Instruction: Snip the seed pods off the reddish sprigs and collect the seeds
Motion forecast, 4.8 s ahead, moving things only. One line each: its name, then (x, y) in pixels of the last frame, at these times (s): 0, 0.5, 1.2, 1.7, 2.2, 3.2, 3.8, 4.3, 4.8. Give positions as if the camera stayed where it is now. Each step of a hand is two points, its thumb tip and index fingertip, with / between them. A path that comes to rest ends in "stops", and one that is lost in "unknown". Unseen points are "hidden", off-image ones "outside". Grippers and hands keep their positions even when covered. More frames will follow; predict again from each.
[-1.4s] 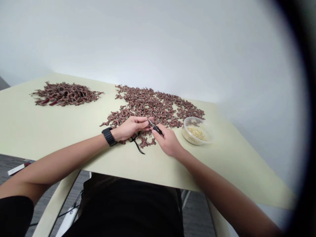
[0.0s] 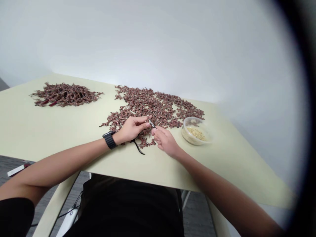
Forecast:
black-handled pliers: (153, 126) (157, 123) (165, 129) (163, 132) (169, 130) stops
small reddish sprig: (149, 119) (145, 111) hidden hidden hidden hidden hidden hidden hidden
small reddish sprig: hidden hidden hidden hidden hidden hidden (131, 105) (130, 110) (146, 126)
left hand: (151, 125)/(154, 119) (145, 114)/(147, 110) (118, 101)/(115, 93) (131, 110)/(133, 107) (145, 105)/(147, 104) (149, 99)/(152, 100) (130, 101)/(130, 108) (130, 109)/(129, 114) (144, 122)/(149, 126)
right hand: (154, 129)/(155, 136) (158, 127)/(156, 132) (163, 132)/(166, 127) (161, 135)/(165, 130) (163, 132)/(166, 125) (192, 135)/(192, 139) (199, 125)/(199, 127) (180, 108)/(182, 112) (160, 120)/(159, 125)

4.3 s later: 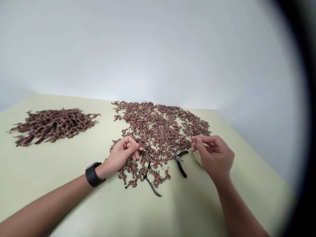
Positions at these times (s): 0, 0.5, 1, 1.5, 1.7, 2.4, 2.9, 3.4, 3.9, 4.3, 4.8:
small reddish sprig: (138, 143) (160, 162) (164, 167) (163, 167) (162, 169) (165, 161) (164, 164) (163, 165) stops
left hand: (139, 144)/(137, 147) (157, 158)/(163, 161) (166, 168)/(166, 168) (160, 165)/(164, 166) (158, 165)/(162, 167) (161, 165)/(164, 156) (161, 164)/(162, 162) (163, 165)/(162, 169) (166, 169)/(158, 161) (167, 169)/(163, 165) (166, 173)/(166, 169)
right hand: (197, 140)/(198, 142) (177, 157)/(175, 159) (169, 170)/(165, 167) (168, 172)/(164, 169) (166, 175)/(164, 171) (170, 166)/(169, 165) (172, 170)/(169, 167) (169, 168)/(168, 165) (171, 166)/(169, 163) (170, 170)/(167, 166) (170, 168)/(167, 166)

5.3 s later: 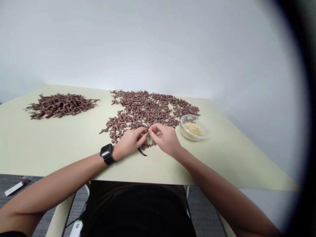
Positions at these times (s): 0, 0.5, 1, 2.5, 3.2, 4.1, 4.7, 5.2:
left hand: (147, 135)/(147, 137) (146, 136)/(144, 139) (149, 133)/(149, 139) (147, 131)/(146, 129) (146, 130)/(145, 128) (149, 130)/(148, 131) stops
right hand: (151, 131)/(150, 132) (149, 131)/(149, 132) (150, 131)/(149, 127) (186, 125)/(186, 125) (175, 118)/(173, 119) (153, 130)/(153, 131) stops

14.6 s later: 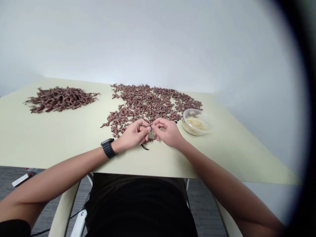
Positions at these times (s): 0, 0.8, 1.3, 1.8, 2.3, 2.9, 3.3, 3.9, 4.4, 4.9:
black-handled pliers: (174, 123) (174, 123) (174, 123) (174, 123) (174, 123) (174, 123) (174, 123) (174, 123) (171, 119) (153, 124)
small reddish sprig: (151, 126) (150, 126) (150, 126) (150, 126) (150, 126) (150, 126) (150, 127) (143, 120) (145, 122) (146, 126)
left hand: (153, 128)/(150, 128) (151, 128)/(149, 130) (152, 130)/(150, 128) (152, 127)/(149, 129) (152, 128)/(149, 129) (152, 128)/(150, 127) (151, 128)/(150, 131) (145, 120)/(144, 122) (147, 123)/(143, 123) (151, 127)/(146, 136)
right hand: (152, 127)/(153, 128) (152, 128)/(153, 129) (152, 126)/(154, 129) (152, 128)/(152, 132) (152, 128)/(153, 132) (152, 126)/(153, 131) (153, 131)/(155, 135) (166, 124)/(172, 128) (175, 115)/(179, 123) (162, 117)/(164, 126)

